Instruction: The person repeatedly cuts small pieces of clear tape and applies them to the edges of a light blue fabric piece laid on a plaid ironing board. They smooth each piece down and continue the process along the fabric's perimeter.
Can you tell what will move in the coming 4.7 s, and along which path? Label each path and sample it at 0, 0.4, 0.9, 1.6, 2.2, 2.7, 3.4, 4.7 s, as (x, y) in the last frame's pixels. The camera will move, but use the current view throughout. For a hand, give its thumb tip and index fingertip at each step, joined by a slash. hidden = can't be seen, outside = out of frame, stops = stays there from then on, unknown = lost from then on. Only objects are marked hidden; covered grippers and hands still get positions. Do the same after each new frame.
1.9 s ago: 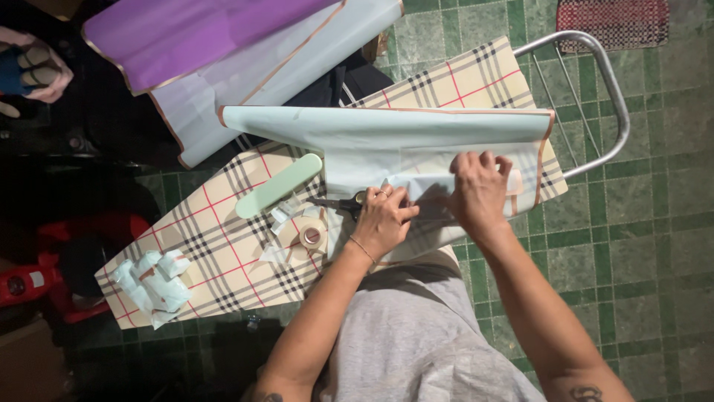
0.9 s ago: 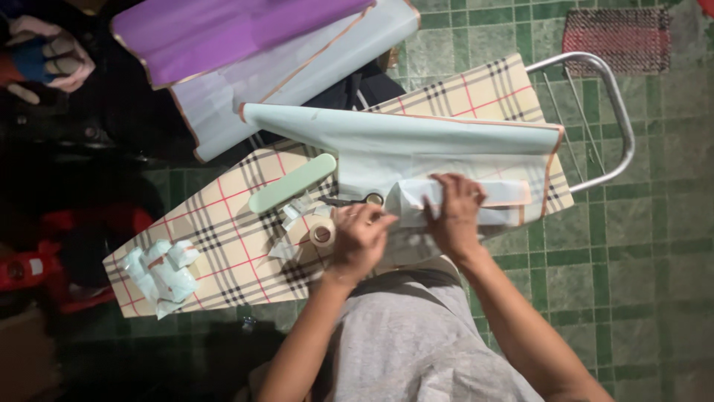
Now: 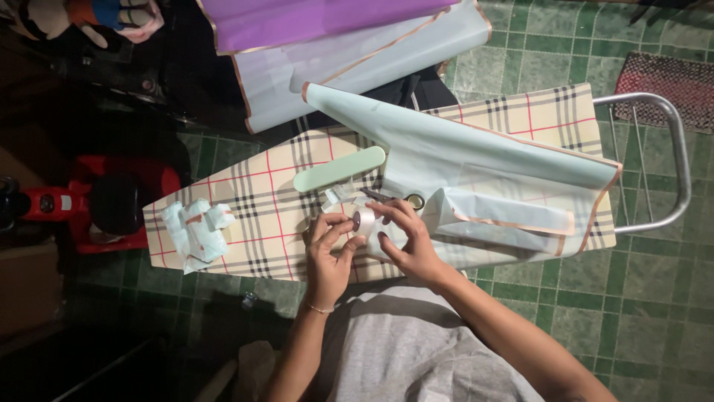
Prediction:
roll of clear tape: (363, 221) (362, 222) (381, 234) (395, 239) (393, 241) (395, 240) (392, 239) (404, 248)
left hand: (365, 237)/(355, 225) (361, 241)/(354, 229) (370, 255)/(375, 240) (379, 259)/(388, 251) (380, 263)/(388, 242) (401, 263)/(389, 252) (400, 258)/(390, 250) (403, 257)/(395, 247)
right hand: (381, 238)/(369, 206) (386, 254)/(370, 238) (380, 256)/(384, 216) (423, 224)/(405, 231) (394, 269)/(402, 256) (409, 271)/(406, 249) (411, 250)/(396, 240) (405, 269)/(394, 237)

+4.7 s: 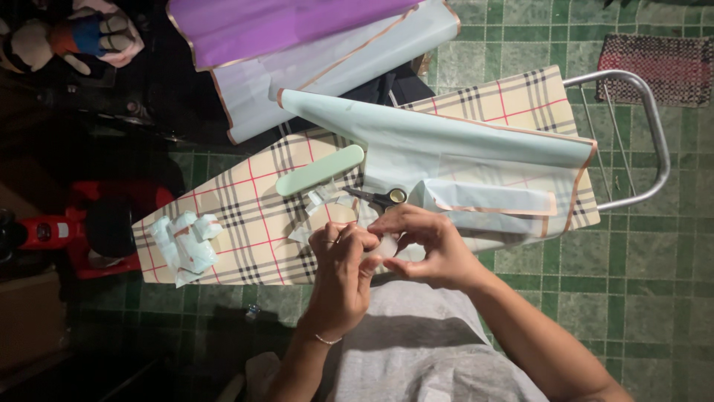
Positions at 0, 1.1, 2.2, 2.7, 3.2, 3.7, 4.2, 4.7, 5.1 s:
left hand: (381, 252)/(374, 244) (378, 250)/(371, 241) (390, 263)/(372, 265) (387, 263)/(373, 265) (381, 265)/(378, 263) (381, 266)/(374, 268) (387, 263)/(379, 263) (386, 264)/(378, 261) (383, 256)/(379, 247)
right hand: (387, 264)/(375, 234) (392, 244)/(388, 219) (395, 259)/(391, 236) (398, 258)/(395, 234) (401, 261)/(406, 240) (402, 260)/(406, 242) (400, 258)/(406, 240) (404, 262)/(405, 232) (406, 246)/(409, 237)

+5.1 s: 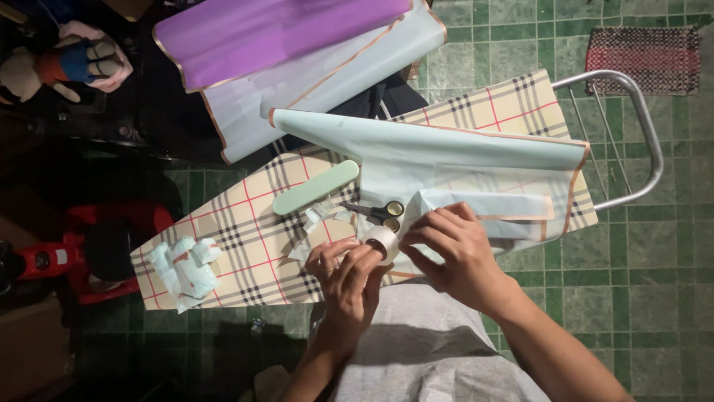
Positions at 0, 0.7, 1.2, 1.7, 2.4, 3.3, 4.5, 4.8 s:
roll of clear tape: (382, 243) (382, 239) (382, 243) (357, 242) (339, 246) (340, 255) (347, 226) (347, 226)
black-handled scissors: (376, 212) (376, 212) (376, 212) (382, 215) (393, 236) (385, 230) (374, 203) (374, 203)
left hand: (384, 263)/(380, 254) (391, 251)/(369, 239) (392, 258)/(385, 226) (369, 254)/(355, 209) (353, 258)/(343, 206) (354, 260)/(343, 204) (407, 260)/(411, 213) (447, 261)/(442, 207)
right hand: (407, 251)/(408, 243) (410, 224)/(414, 219) (395, 216)/(397, 210) (392, 228)/(401, 218) (413, 248)/(412, 247) (406, 243)/(416, 242) (416, 227)/(407, 225) (456, 226)/(449, 223)

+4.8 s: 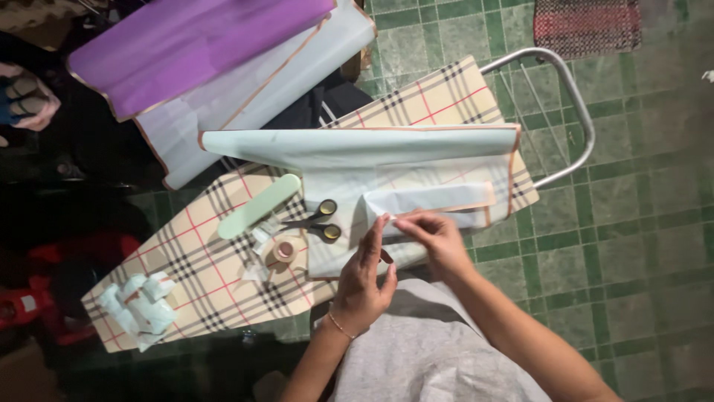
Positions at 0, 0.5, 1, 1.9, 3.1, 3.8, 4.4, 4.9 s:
small package wrapped in light blue paper: (428, 208) (408, 206) (399, 206) (397, 208) (405, 205) (413, 199) (409, 208) (407, 209)
left hand: (394, 265)/(377, 214) (419, 239)/(419, 213) (416, 237)/(421, 212) (420, 237)/(420, 231) (420, 229)/(423, 181) (419, 201)/(375, 171) (388, 182)/(382, 166) (385, 184)/(381, 171)
right hand: (403, 226)/(397, 223) (453, 206)/(451, 200) (434, 200)/(433, 194) (427, 213)/(434, 168) (472, 223)/(474, 223) (432, 184)/(442, 166) (422, 181)/(424, 162) (421, 180)/(419, 167)

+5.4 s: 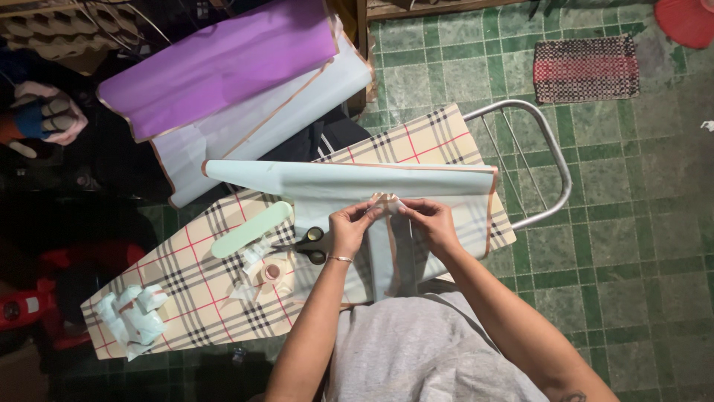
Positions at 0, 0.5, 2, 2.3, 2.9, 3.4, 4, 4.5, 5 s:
left hand: (378, 211)/(376, 203) (373, 202)/(374, 199) (387, 205)/(387, 204) (390, 205)/(390, 203) (384, 208)/(386, 203) (380, 212)/(384, 205) (378, 217)/(380, 212) (378, 222)/(378, 220) (379, 229)/(382, 214)
right hand: (404, 211)/(401, 203) (407, 200)/(403, 202) (406, 201)/(401, 204) (408, 201)/(401, 204) (407, 203)/(403, 202) (406, 210)/(402, 205) (408, 221)/(402, 214) (409, 226)/(404, 222) (412, 237)/(402, 218)

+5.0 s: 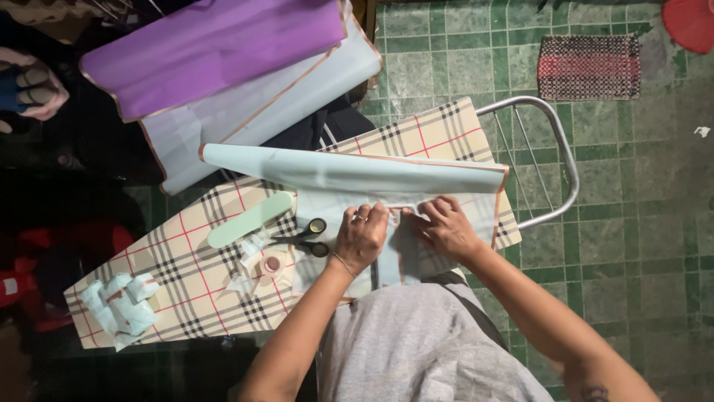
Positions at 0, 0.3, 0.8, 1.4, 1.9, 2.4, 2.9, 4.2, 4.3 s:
roll of clear tape: (272, 264) (272, 264) (272, 264) (272, 264) (295, 252) (320, 240) (347, 227) (379, 225) (380, 225)
small package wrapped in light blue paper: (396, 246) (397, 244) (399, 245) (389, 244) (389, 241) (379, 247) (384, 252) (396, 247) (396, 247)
left hand: (383, 223)/(387, 208) (384, 235)/(388, 210) (386, 233)/(388, 206) (366, 244)/(368, 222) (280, 265)/(271, 257) (277, 263)/(265, 257) (349, 243)/(339, 229) (375, 241)/(377, 228) (377, 241)/(377, 230)
right hand: (417, 233)/(407, 213) (414, 230)/(402, 210) (407, 231)/(398, 211) (396, 231)/(378, 202) (377, 228)/(369, 200) (370, 234)/(363, 203) (393, 226)/(381, 205) (394, 232)/(394, 225) (393, 231)/(395, 224)

